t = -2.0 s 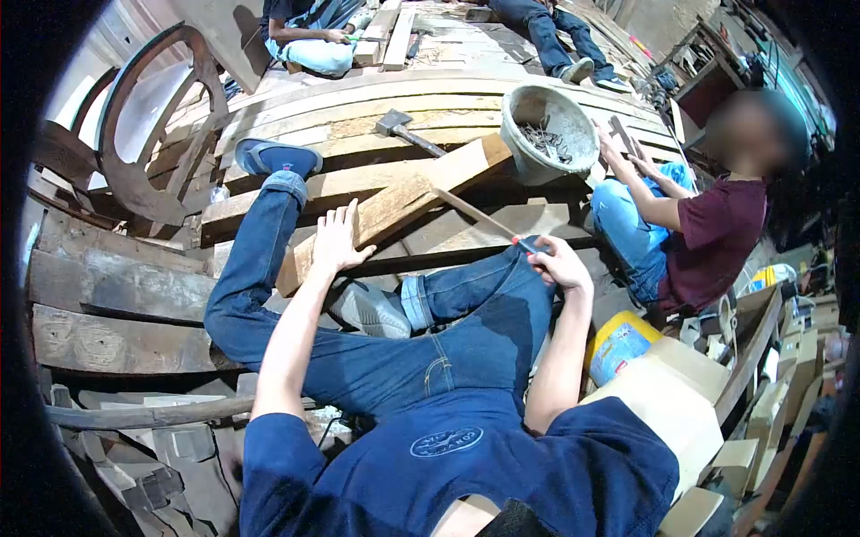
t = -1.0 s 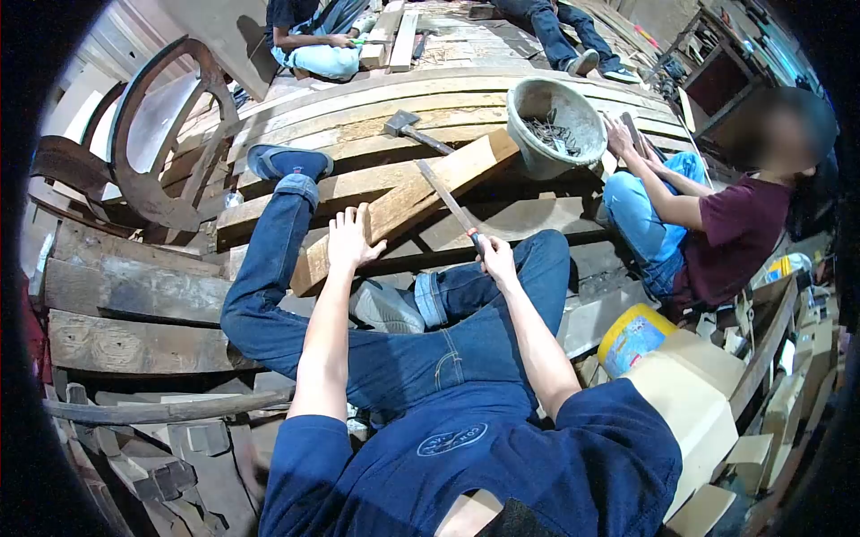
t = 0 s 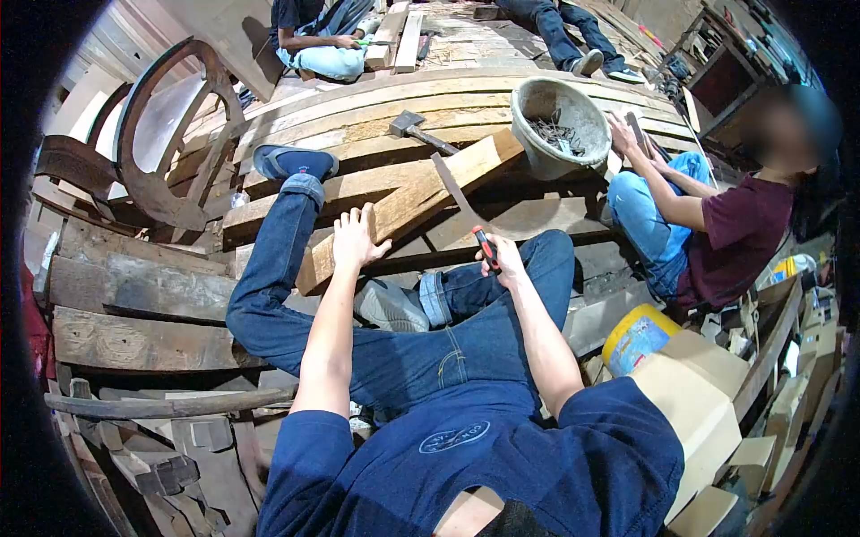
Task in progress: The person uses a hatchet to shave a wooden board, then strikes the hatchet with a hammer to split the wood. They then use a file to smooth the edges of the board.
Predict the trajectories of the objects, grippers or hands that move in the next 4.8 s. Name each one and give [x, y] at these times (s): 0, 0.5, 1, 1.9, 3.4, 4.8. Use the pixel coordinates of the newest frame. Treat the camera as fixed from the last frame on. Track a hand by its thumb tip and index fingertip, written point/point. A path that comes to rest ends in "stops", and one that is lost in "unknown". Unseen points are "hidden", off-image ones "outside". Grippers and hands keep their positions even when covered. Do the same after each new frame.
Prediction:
left hand: [387, 244]/[367, 203] [388, 243]/[367, 204] [388, 244]/[367, 205] [387, 242]/[384, 203] [496, 189]/[480, 158] [411, 225]/[387, 193]
right hand: [490, 234]/[482, 242] [484, 236]/[478, 246] [480, 241]/[477, 249] [477, 246]/[473, 252] [472, 252]/[477, 260] [471, 253]/[476, 259]

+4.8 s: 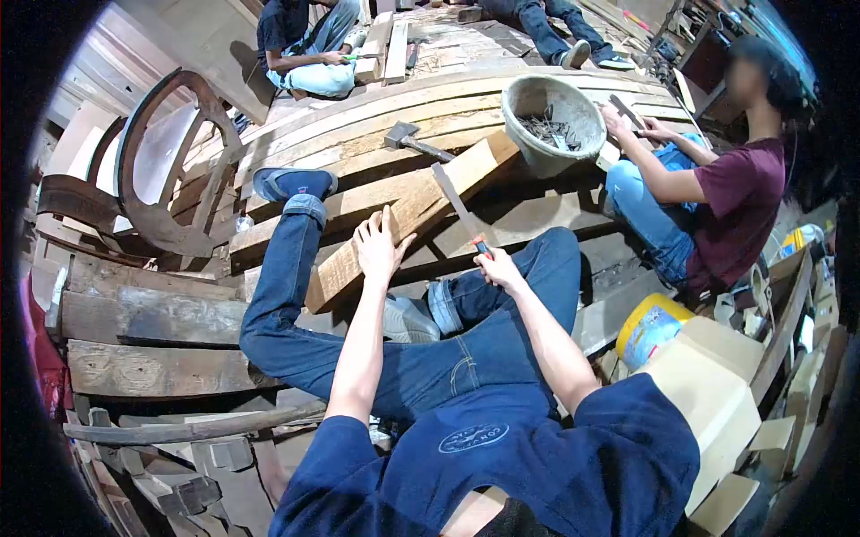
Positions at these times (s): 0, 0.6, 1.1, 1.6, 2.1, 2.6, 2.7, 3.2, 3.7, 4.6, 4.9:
metal file with red and black handle: [465, 217] [466, 220] [468, 220] [463, 212] [462, 216] [461, 217] [462, 215] [462, 222] [456, 211] [442, 192] [459, 235]
right hand: [475, 258]/[481, 263] [475, 260]/[481, 264] [481, 260]/[488, 262] [479, 250]/[485, 251] [471, 251]/[477, 262] [472, 257]/[484, 253] [474, 254]/[486, 254] [472, 266]/[485, 263] [462, 255]/[476, 245] [449, 239]/[463, 221] [465, 281]/[480, 266]

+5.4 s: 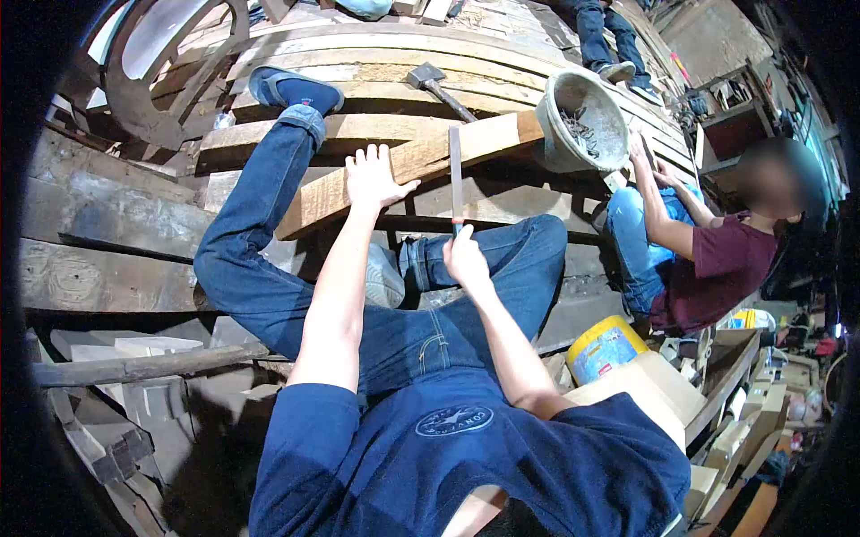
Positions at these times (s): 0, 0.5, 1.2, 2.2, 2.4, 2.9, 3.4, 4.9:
metal file with red and black handle: [457, 191] [454, 157] [461, 183] [455, 143] [457, 153] [448, 141] [452, 147] [466, 194]
right hand: [449, 240]/[465, 234] [449, 207]/[464, 200] [459, 230]/[473, 213] [462, 190]/[477, 185] [461, 200]/[479, 197] [455, 184]/[472, 184] [455, 187]/[471, 187] [467, 239]/[482, 239]

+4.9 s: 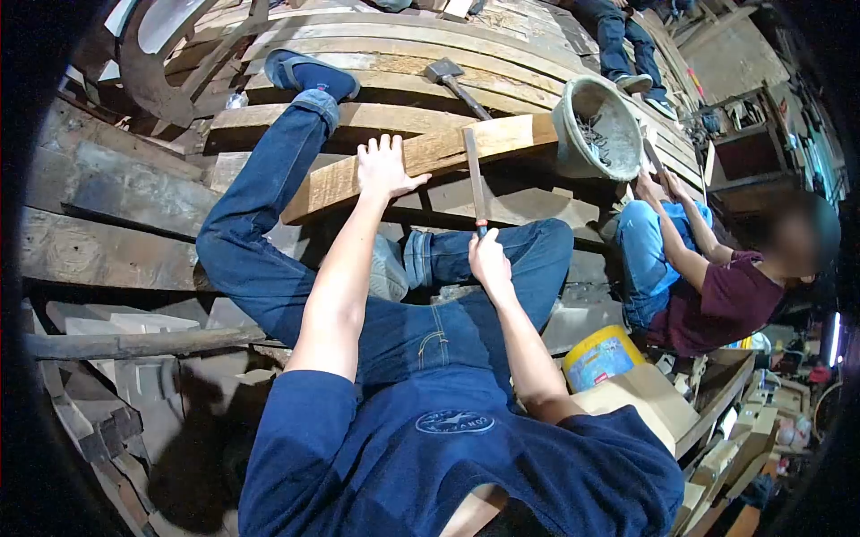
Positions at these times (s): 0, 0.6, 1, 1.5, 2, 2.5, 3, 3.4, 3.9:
metal file with red and black handle: [477, 192] [478, 187] [476, 160] [472, 150] [480, 197] stops
left hand: [425, 179]/[394, 138] [427, 178]/[393, 137] [428, 178]/[394, 139] [427, 179]/[394, 140] [426, 138]/[405, 131] [467, 125]/[452, 122] [459, 112]/[449, 115] [457, 113]/[449, 115] [441, 122]/[433, 125]
right hand: [474, 237]/[489, 238] [474, 227]/[491, 229] [476, 201]/[493, 203] [470, 191]/[486, 195] [478, 242]/[493, 246] stops

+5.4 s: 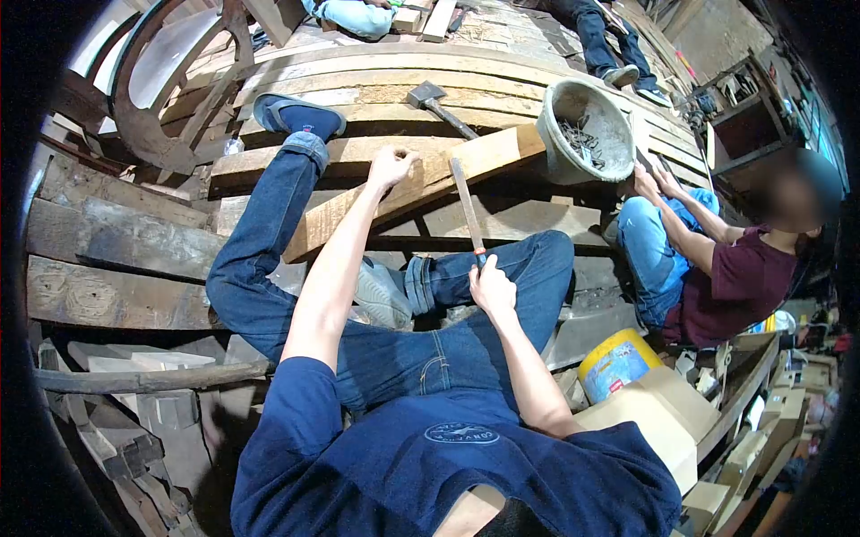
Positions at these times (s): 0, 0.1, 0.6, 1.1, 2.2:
left hand: [418, 158]/[413, 160] [418, 158]/[414, 159] [420, 159]/[416, 160] [417, 163]/[412, 162] [402, 148]/[398, 145]

